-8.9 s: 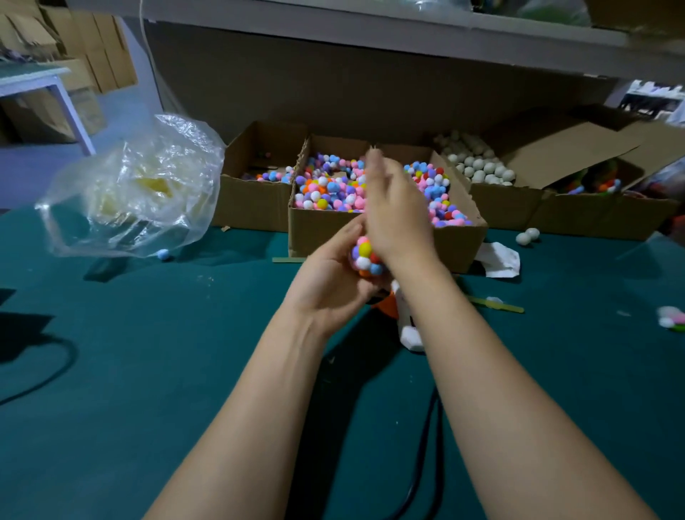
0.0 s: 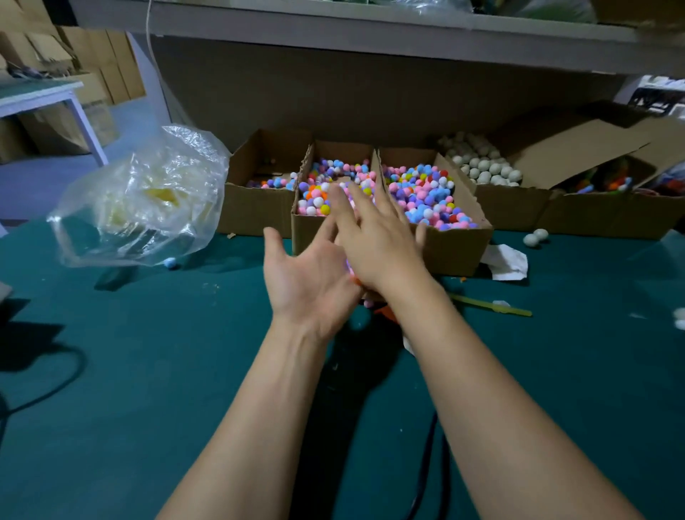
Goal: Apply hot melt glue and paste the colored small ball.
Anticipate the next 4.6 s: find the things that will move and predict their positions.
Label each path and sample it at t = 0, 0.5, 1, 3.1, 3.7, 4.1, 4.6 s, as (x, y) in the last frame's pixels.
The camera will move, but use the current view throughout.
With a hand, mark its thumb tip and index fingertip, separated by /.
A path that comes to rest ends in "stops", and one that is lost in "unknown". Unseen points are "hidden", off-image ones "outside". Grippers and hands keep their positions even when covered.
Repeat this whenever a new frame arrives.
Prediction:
multicolored pom-pom ball: (352, 270) (359, 263) (367, 255) (393, 257) (374, 233) (382, 245) (374, 250)
right hand: (328, 187)/(346, 168) (271, 244)/(286, 205) (414, 172)/(392, 186) (407, 158)/(389, 180) (376, 237)/(384, 224) (392, 240)/(390, 220) (391, 240)/(387, 228)

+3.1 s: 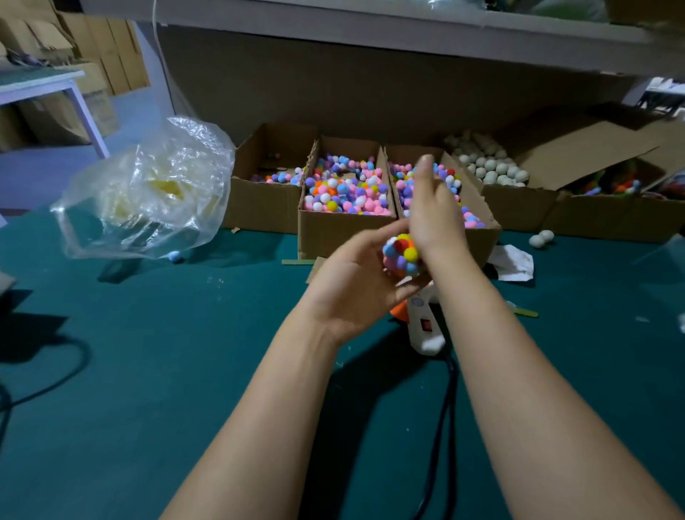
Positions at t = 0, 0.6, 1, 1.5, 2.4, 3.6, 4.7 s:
multicolored pom-pom ball: (401, 255) (384, 231) (391, 243) (382, 248) (323, 279) (341, 253) (328, 251)
white hot glue gun with orange trigger: (418, 310) (418, 310) (418, 310) (418, 310) (446, 235) (437, 243) (427, 253)
left hand: (396, 229)/(424, 222) (383, 229)/(385, 218) (386, 235)/(385, 226) (389, 244)/(380, 230) (330, 262)/(326, 272) (342, 236)/(347, 239) (323, 227)/(334, 221)
right hand: (419, 155)/(398, 177) (386, 235)/(394, 221) (401, 238)/(399, 217) (400, 238)/(396, 225) (430, 267)/(430, 273) (430, 254)/(407, 258) (436, 243)/(405, 258)

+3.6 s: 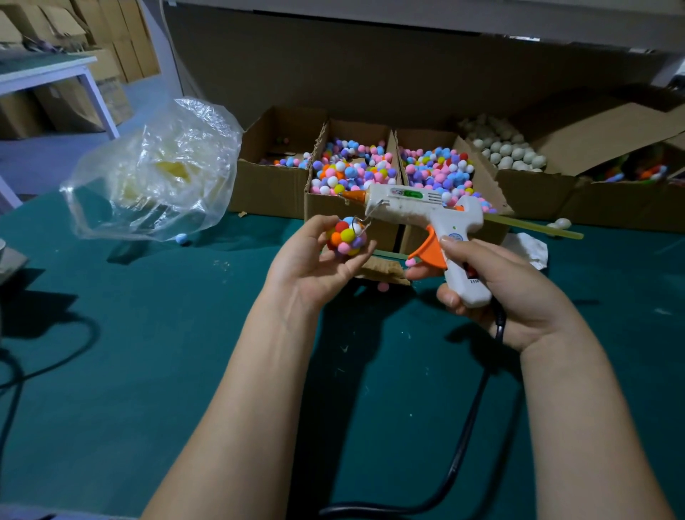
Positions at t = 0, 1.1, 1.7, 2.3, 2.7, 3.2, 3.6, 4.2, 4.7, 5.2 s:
multicolored pom-pom ball: (347, 237) (333, 234) (327, 229) (323, 224) (322, 221) (308, 221) (331, 222) (361, 239) (360, 245) (358, 250)
white hot glue gun with orange trigger: (445, 225) (435, 235) (441, 226) (446, 212) (445, 209) (477, 201) (416, 273) (409, 271) stops
left hand: (348, 219)/(354, 223) (328, 210)/(340, 203) (297, 202)/(320, 197) (292, 200)/(319, 197) (289, 198)/(318, 195) (278, 202)/(302, 190) (305, 197)/(333, 187) (334, 203)/(370, 209) (332, 201)/(370, 213) (330, 201)/(369, 214)
right hand: (438, 237)/(414, 242) (445, 225)/(412, 241) (443, 226)/(422, 254) (453, 225)/(439, 250) (457, 223)/(433, 237) (485, 204)/(459, 233) (418, 266)/(434, 291) (373, 247)/(366, 217) (369, 249)/(363, 228) (374, 251)/(357, 228)

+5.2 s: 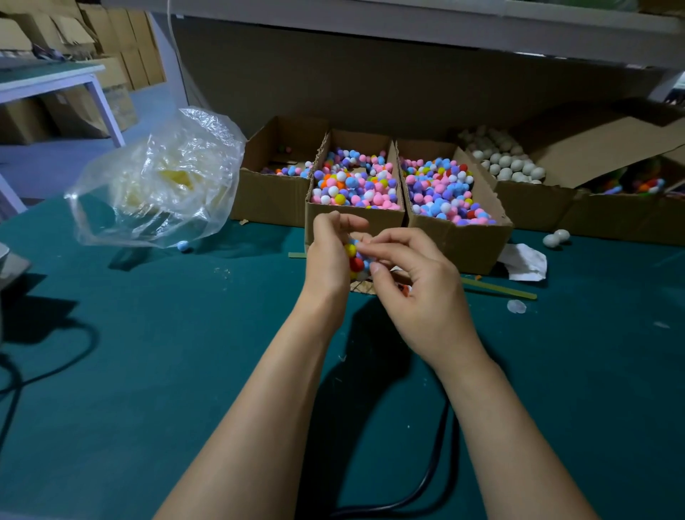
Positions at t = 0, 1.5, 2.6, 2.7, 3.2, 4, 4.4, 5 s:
multicolored pom-pom ball: (358, 259) (359, 244) (367, 252) (357, 251) (347, 248) (352, 252) (375, 259) (356, 252)
left hand: (330, 211)/(369, 225) (329, 211)/(364, 211) (333, 206)/(378, 215) (319, 204)/(366, 211) (304, 203)/(352, 208) (315, 201)/(363, 212) (369, 213)/(391, 232) (325, 196)/(377, 217)
right hand: (373, 261)/(357, 238) (376, 243)/(384, 238) (384, 237)/(366, 248) (404, 224)/(375, 241) (439, 224)/(428, 263) (401, 259)/(396, 238) (389, 244)/(386, 245) (417, 234)/(406, 266)

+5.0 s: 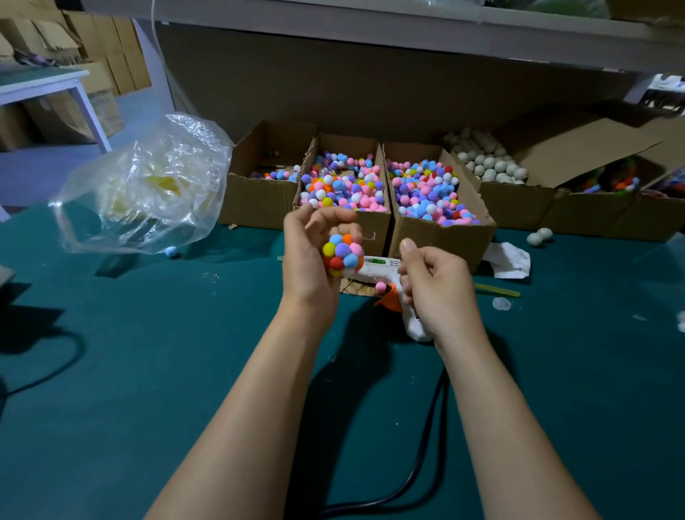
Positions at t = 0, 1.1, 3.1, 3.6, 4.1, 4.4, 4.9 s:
multicolored pom-pom ball: (342, 254) (323, 248) hidden hidden (335, 252) (310, 230) (334, 250)
left hand: (311, 200)/(362, 219) (294, 204)/(332, 209) unknown
right hand: (402, 235)/(393, 266) (377, 280)/(368, 270) (249, 205)/(274, 164) unknown

